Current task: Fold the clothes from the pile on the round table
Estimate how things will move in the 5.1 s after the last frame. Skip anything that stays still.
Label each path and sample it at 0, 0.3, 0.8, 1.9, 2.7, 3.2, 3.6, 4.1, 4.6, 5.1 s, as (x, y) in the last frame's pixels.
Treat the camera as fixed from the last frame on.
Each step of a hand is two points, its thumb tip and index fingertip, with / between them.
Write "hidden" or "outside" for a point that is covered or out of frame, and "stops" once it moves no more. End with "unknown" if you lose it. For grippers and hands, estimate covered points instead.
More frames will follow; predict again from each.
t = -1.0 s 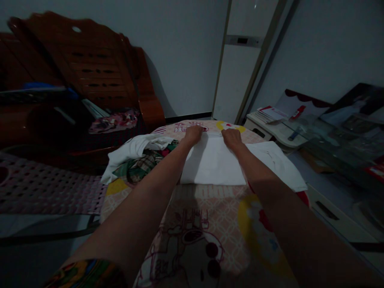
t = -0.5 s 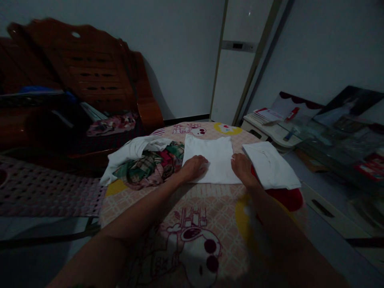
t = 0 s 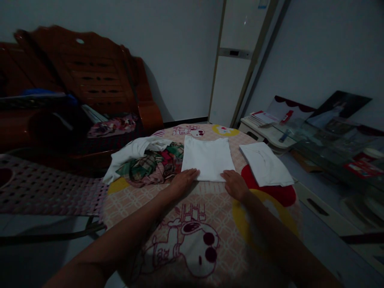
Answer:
plain white garment: (208, 158) (207, 158) (208, 171) (208, 178) (210, 182) (211, 187) stops
right hand: (227, 182)/(221, 176) (229, 178)/(222, 177) (235, 191)/(228, 194) (225, 153)/(230, 153) (240, 177)/(239, 174) (242, 187)/(239, 189) (244, 171)/(240, 173) (235, 168)/(239, 175) (238, 169)/(239, 173) (238, 169)/(238, 172)

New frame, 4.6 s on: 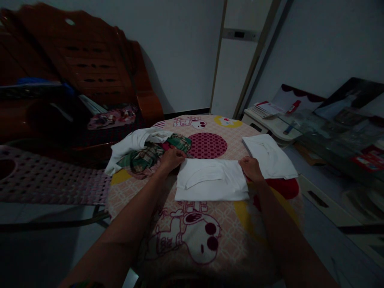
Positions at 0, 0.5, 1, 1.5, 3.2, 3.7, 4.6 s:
plain white garment: (212, 179) (211, 178) (212, 179) (210, 180) (235, 167) (267, 150) (274, 154)
left hand: (181, 159)/(184, 159) (182, 159)/(185, 157) (200, 167)/(202, 158) (200, 167)/(202, 157) (213, 152)/(213, 152) (249, 127)/(250, 126) (220, 167)/(224, 165)
right hand: (240, 161)/(241, 166) (240, 161)/(240, 164) (225, 168)/(222, 160) (218, 160)/(216, 160) (246, 164)/(248, 164) (283, 150)/(285, 155) (256, 155)/(257, 153)

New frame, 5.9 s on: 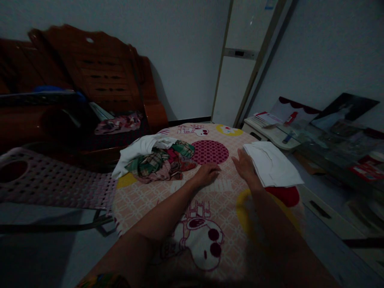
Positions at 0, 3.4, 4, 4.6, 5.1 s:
white T-shirt with a print: (139, 149) (215, 165) (207, 164) (208, 165) (217, 167)
left hand: (217, 173)/(221, 172) (216, 165)/(218, 166) (194, 148)/(192, 151) (179, 141)/(179, 143) (216, 159)/(214, 155)

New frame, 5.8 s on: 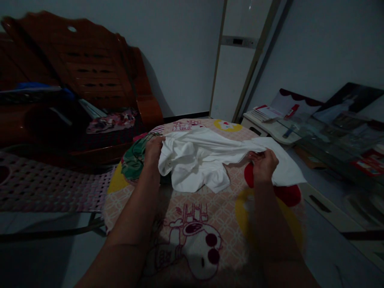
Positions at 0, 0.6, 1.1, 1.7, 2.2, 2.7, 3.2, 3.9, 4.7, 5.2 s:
white T-shirt with a print: (201, 158) (210, 163) (202, 161) (199, 160) (205, 161) (201, 155) (194, 158) (198, 158) stops
left hand: (170, 139)/(166, 141) (197, 163)/(199, 156) (162, 134)/(162, 137) unknown
right hand: (263, 149)/(260, 149) (257, 146)/(257, 146) (265, 148)/(265, 148) (233, 155)/(231, 149) (225, 164)/(221, 159) (243, 152)/(243, 153) (244, 148)/(244, 146) (235, 152)/(241, 141) (221, 162)/(218, 159) (221, 162)/(219, 160)

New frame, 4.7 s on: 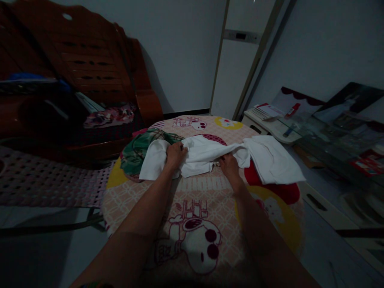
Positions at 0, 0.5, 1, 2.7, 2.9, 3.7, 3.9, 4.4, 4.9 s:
white T-shirt with a print: (197, 155) (197, 155) (204, 158) (201, 147) (199, 146) (191, 148) (191, 148) (202, 151) (204, 158)
left hand: (185, 149)/(184, 148) (185, 149)/(184, 149) (179, 144)/(179, 146) (170, 108)/(169, 108) (181, 111)/(174, 99) (206, 175)/(209, 171) (202, 172)/(207, 168) (207, 175)/(210, 176) (209, 188)/(214, 192)
right hand: (221, 160)/(219, 156) (221, 160)/(219, 158) (256, 148)/(254, 148) (247, 119)/(244, 116) (233, 124)/(233, 113) (228, 152)/(229, 149) (229, 153)/(229, 151) (255, 159)/(255, 155) (260, 162)/(260, 157)

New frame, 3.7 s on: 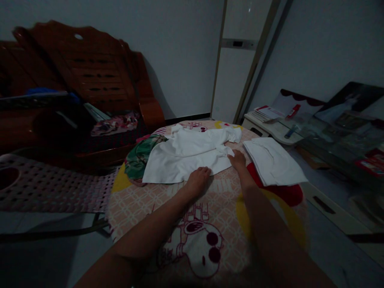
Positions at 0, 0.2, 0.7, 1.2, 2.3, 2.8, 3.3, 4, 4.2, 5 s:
white T-shirt with a print: (192, 153) (192, 152) (202, 156) (205, 162) (210, 166) stops
left hand: (207, 178)/(210, 175) (204, 176)/(208, 171) (208, 179)/(211, 180) (210, 192)/(215, 195) (220, 195)/(224, 180) (220, 197)/(225, 183) (219, 197)/(232, 195) (224, 201)/(231, 188) (224, 204)/(229, 185) (175, 164)/(171, 155)
right hand: (229, 155)/(230, 152) (230, 157)/(230, 154) (255, 162)/(255, 157) (260, 165)/(261, 160) (246, 148)/(244, 150) (237, 142)/(238, 140) unknown

